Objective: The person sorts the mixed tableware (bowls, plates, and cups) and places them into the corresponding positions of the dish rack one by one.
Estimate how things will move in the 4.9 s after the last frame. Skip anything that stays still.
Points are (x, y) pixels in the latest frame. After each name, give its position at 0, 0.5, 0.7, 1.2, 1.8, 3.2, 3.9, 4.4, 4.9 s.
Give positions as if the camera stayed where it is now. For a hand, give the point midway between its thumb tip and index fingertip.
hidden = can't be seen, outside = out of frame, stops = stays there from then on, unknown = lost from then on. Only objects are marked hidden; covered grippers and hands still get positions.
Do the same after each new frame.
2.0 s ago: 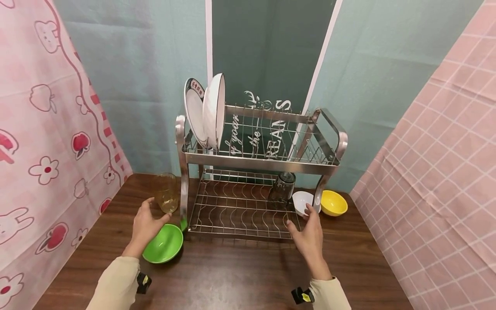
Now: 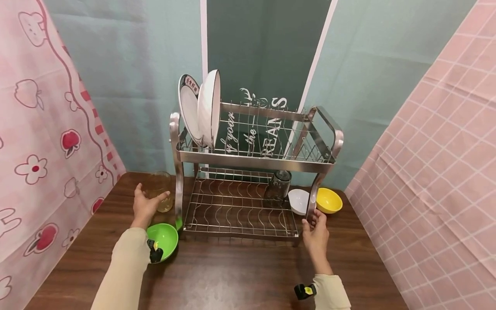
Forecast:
amber glass tumbler: (160, 191) (160, 191) (160, 191) (157, 194) (151, 185) (150, 197) (160, 203) (170, 211) (183, 212)
left hand: (154, 188) (155, 188) (154, 189) (154, 190) (148, 180) (148, 193) (157, 201) (168, 206) (180, 206)

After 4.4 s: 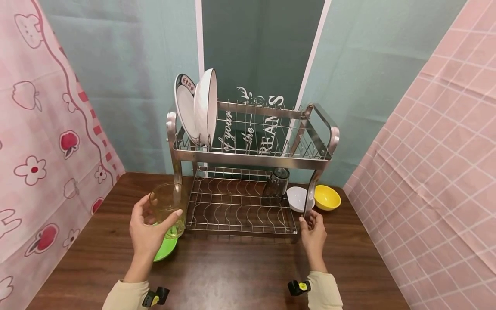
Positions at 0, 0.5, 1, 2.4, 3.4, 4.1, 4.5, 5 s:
amber glass tumbler: (168, 209) (181, 211) (192, 210) (219, 206) (242, 211) (248, 214) stops
left hand: (166, 205) (179, 205) (190, 207) (219, 199) (242, 206) (246, 212) (245, 215) (234, 220)
right hand: (312, 217) (312, 217) (312, 218) (302, 216) (258, 225) (250, 235) (254, 234) (258, 227)

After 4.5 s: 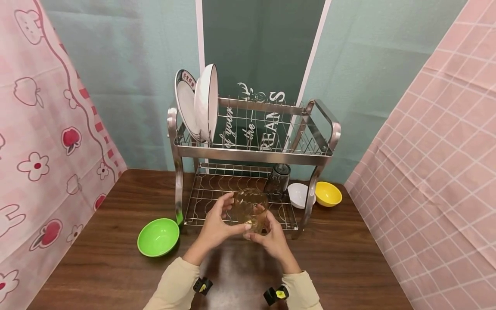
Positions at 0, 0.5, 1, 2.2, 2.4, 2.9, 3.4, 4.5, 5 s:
amber glass tumbler: (251, 212) (248, 214) (243, 218) (239, 228) (239, 228) (238, 227) (241, 224) (249, 223) (251, 224)
left hand: (246, 211) (235, 216) (237, 221) (238, 232) (237, 232) (237, 230) (237, 229) (246, 233) (248, 233)
right hand: (255, 230) (259, 223) (259, 223) (251, 230) (250, 231) (247, 228) (251, 220) (264, 216) (264, 218)

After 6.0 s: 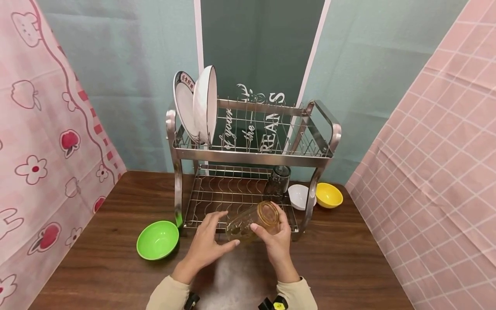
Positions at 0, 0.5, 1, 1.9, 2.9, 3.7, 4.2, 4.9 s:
amber glass tumbler: (253, 221) (258, 216) (260, 212) (260, 211) (260, 195) (256, 184) stops
left hand: (236, 229) (205, 212) (184, 202) stops
right hand: (267, 217) (269, 211) (271, 206) (272, 206) (268, 184) (262, 175) (262, 171) (259, 176)

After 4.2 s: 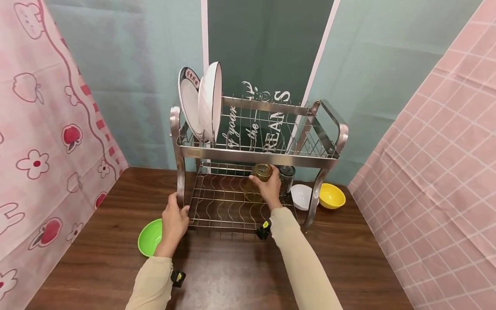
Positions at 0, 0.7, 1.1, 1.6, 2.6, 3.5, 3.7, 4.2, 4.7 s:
right hand: (265, 171) (263, 176) (263, 177) (265, 176) (269, 173) (269, 186) (268, 190) (266, 201) (269, 211)

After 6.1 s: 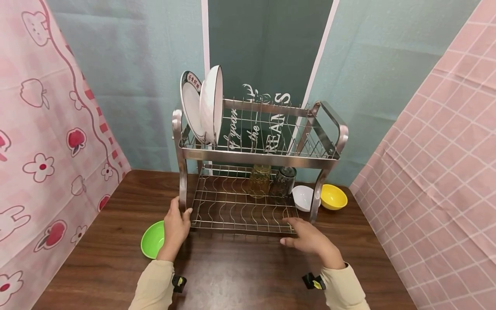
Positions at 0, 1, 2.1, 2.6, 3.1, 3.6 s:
right hand: (288, 232) (306, 234) (326, 224) (331, 211) stops

